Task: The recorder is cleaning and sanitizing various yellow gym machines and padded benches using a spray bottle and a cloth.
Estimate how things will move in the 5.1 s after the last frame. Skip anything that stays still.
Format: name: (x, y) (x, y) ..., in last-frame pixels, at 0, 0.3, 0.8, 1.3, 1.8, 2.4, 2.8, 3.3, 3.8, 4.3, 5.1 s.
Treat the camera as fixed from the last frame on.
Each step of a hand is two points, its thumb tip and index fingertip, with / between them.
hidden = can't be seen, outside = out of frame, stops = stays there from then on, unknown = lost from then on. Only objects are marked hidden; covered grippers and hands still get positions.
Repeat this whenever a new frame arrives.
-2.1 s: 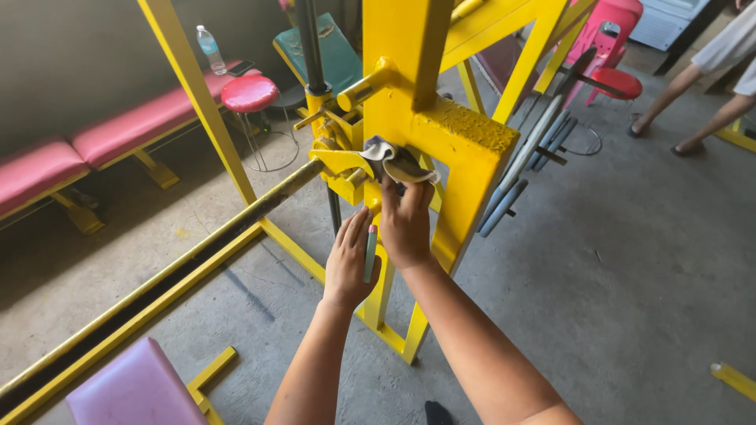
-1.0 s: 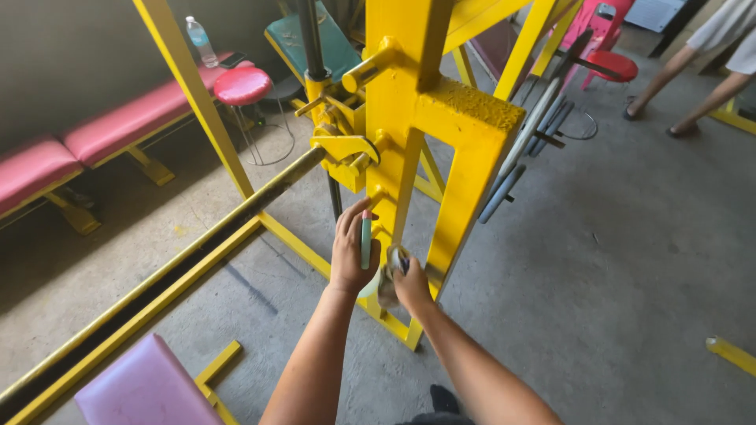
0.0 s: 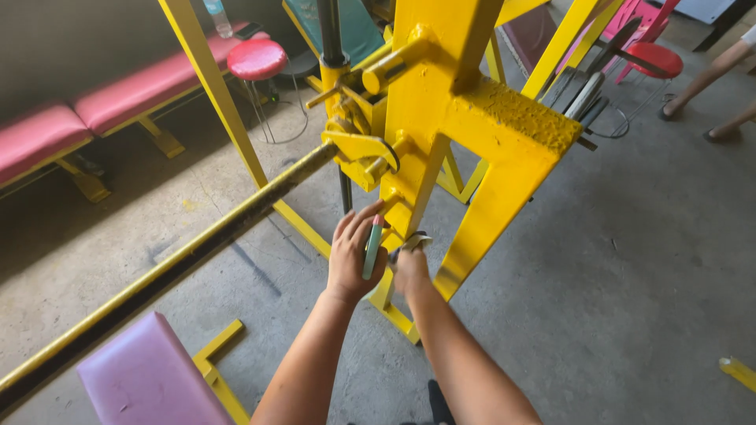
spray bottle with turquoise trigger head and pink nozzle: (372, 254) (371, 255) (373, 256) (374, 254) (408, 334) (428, 330) (432, 309) (426, 304) (418, 303) (424, 316) (452, 365)
white and blue-gray cleaning cloth: (412, 244) (399, 233) (382, 218) (410, 244) (490, 305) (455, 256) (433, 235) (416, 257) (414, 302) (420, 293) (455, 267)
left hand: (378, 248)/(384, 221) (378, 246)/(383, 214) (382, 246)/(384, 218) (378, 235)/(381, 210) (411, 318)/(414, 288) (437, 317)/(429, 296) (440, 302)/(431, 287) (431, 301)/(423, 288) (425, 300)/(416, 288) (430, 312)/(419, 296) (463, 357)/(448, 337)
right hand: (403, 237)/(400, 227) (409, 237)/(401, 229) (378, 229)/(380, 224) (427, 244)/(413, 230) (505, 299)/(503, 287) (450, 273)/(458, 258) (446, 250)/(434, 243) (428, 268)/(417, 258) (417, 309)/(411, 306) (422, 298)/(421, 291) (467, 287)/(455, 280)

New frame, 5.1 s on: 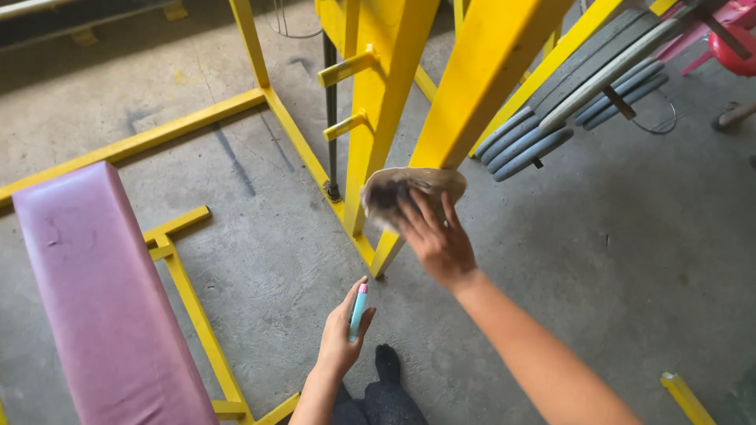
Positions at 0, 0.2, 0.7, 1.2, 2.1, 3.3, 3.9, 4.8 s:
spray bottle with turquoise trigger head and pink nozzle: (357, 316) (348, 333) (330, 316) (332, 314) outside (575, 265) (524, 156) (422, 42)
white and blue-gray cleaning cloth: (408, 192) (402, 206) (366, 234) (396, 248) outside (606, 187) (552, 98) outside
left hand: (374, 310)/(366, 278) (365, 327)/(351, 295) (344, 308)/(330, 287) (350, 308)/(337, 285) outside (591, 241)/(574, 214) (541, 164)/(518, 110) (417, 22)/(377, 21)
right hand: (412, 227)/(399, 213) (397, 238)/(386, 218) (370, 263)/(365, 249) (408, 250)/(405, 236) outside (625, 230)/(591, 188) (574, 95)/(550, 96) outside

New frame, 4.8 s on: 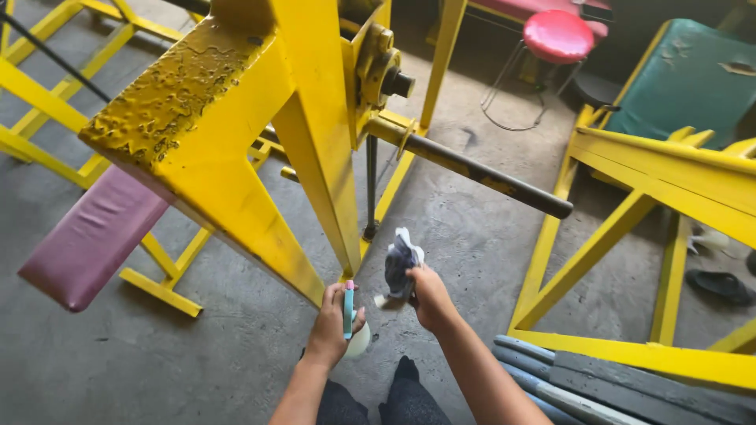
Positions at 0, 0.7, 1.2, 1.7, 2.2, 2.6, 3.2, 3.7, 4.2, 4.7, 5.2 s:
spray bottle with turquoise trigger head and pink nozzle: (352, 321) (352, 299) (355, 307) (344, 322) (362, 326) (470, 309) (573, 270) (572, 222) (488, 189) (514, 165) (523, 169)
white and blue-gray cleaning cloth: (400, 267) (371, 210) (371, 249) (362, 215) (472, 167) (514, 182) (598, 170) (637, 178) (506, 142) (477, 116) (441, 136)
left hand: (364, 310)/(348, 282) (363, 292)/(349, 270) (366, 305)/(361, 280) (355, 313)/(348, 289) (375, 307)/(365, 276) (485, 293)/(479, 256) (594, 247)/(578, 221) (589, 198)/(594, 173) (493, 177)/(497, 142) (524, 156)/(524, 128) (524, 156)/(520, 139)
right hand: (409, 271)/(402, 261) (354, 234)/(353, 222) (373, 252)/(368, 250) (366, 216)/(358, 217) (466, 213)/(459, 184) (490, 211)/(480, 196) (621, 204)/(600, 204) (641, 200)/(627, 183) (520, 141)/(499, 131) (492, 108)/(463, 115) (453, 119)/(446, 138)

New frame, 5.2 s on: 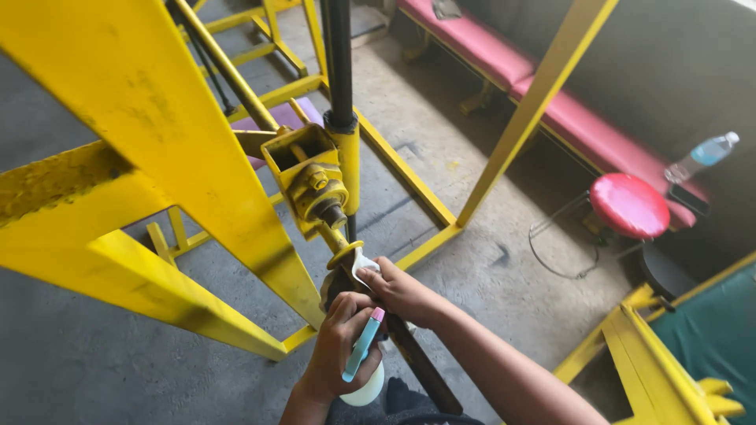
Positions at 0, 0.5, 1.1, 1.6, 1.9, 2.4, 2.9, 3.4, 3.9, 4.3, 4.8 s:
spray bottle with turquoise trigger head and pink nozzle: (361, 358) (360, 349) (414, 319) (411, 331) (392, 343) (394, 344) (412, 407) (458, 404) (479, 374) (471, 306) (440, 227)
white and blue-gray cleaning cloth: (350, 276) (347, 273) (381, 254) (379, 263) (361, 271) (379, 278) (369, 226) (379, 290) (447, 329) (426, 283) (404, 203)
left hand: (374, 345)/(378, 329) (370, 338)/(376, 324) (419, 312)/(408, 284) (410, 313)/(405, 300) (391, 322)/(387, 307) (387, 330)/(378, 318) (385, 389)/(364, 394) (431, 389)/(417, 396) (454, 366)/(443, 387) (456, 294)/(436, 310) (435, 214)/(422, 217)
right hand: (362, 270)/(360, 277) (351, 263)/(345, 276) (384, 237)/(376, 254) (373, 244)/(365, 264) (359, 251)/(351, 270) (360, 250)/(351, 266) (389, 233)/(371, 220) (405, 301)/(385, 312) (463, 320)/(444, 328) (437, 275)/(421, 280) (409, 194)/(394, 198)

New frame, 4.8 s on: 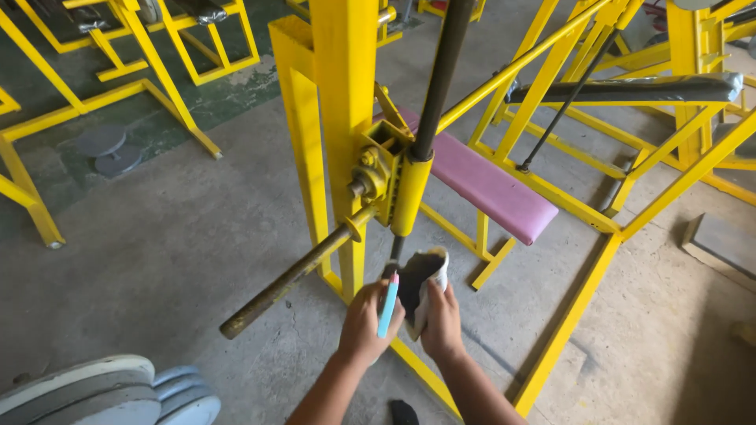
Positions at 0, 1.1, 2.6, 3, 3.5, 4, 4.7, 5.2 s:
spray bottle with turquoise trigger head and pink nozzle: (386, 311) (355, 269) (348, 265) (354, 265) (360, 270) (359, 263) (349, 273) (349, 274)
white and blue-gray cleaning cloth: (422, 283) (419, 223) (434, 217) (444, 161) (461, 133) (437, 219) (383, 191) (329, 180)
left hand: (398, 300)/(391, 289) (362, 252)/(355, 225) (354, 247)/(347, 225) (362, 248)/(351, 225) (366, 249)/(359, 232) (366, 245)/(357, 225) (361, 258)/(348, 236) (364, 258)/(351, 229)
right hand: (431, 284)/(425, 274) (433, 256)/(423, 230) (444, 211)/(439, 201) (446, 180)/(444, 156) (468, 158)/(463, 133) (452, 220)/(443, 206) (394, 225)/(382, 188) (357, 216)/(329, 185)

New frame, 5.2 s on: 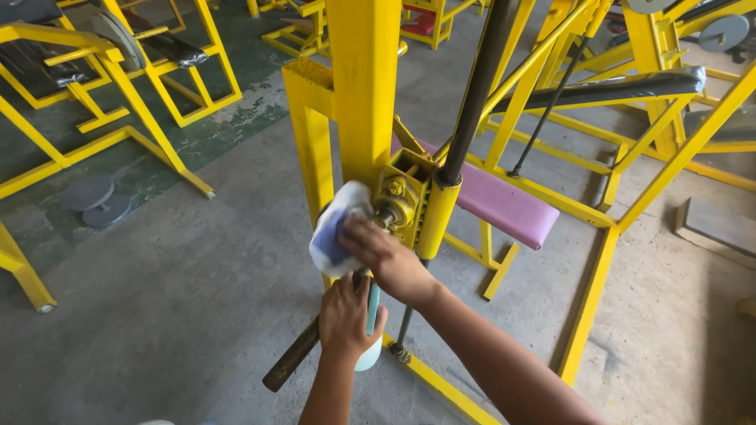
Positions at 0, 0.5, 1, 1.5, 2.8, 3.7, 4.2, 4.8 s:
spray bottle with turquoise trigger head and pink nozzle: (370, 323) (370, 334) (446, 328) (547, 340) outside outside outside outside
white and blue-gray cleaning cloth: (339, 231) (364, 255) (447, 305) (518, 309) outside outside outside (686, 410)
left hand: (382, 304)/(363, 275) (380, 315)/(361, 289) (449, 310)/(443, 289) (567, 335)/(550, 301) outside outside outside outside
right hand: (372, 264)/(341, 237) (395, 282)/(374, 255) (456, 308)/(443, 302) (521, 323)/(507, 310) outside outside outside outside/(671, 395)

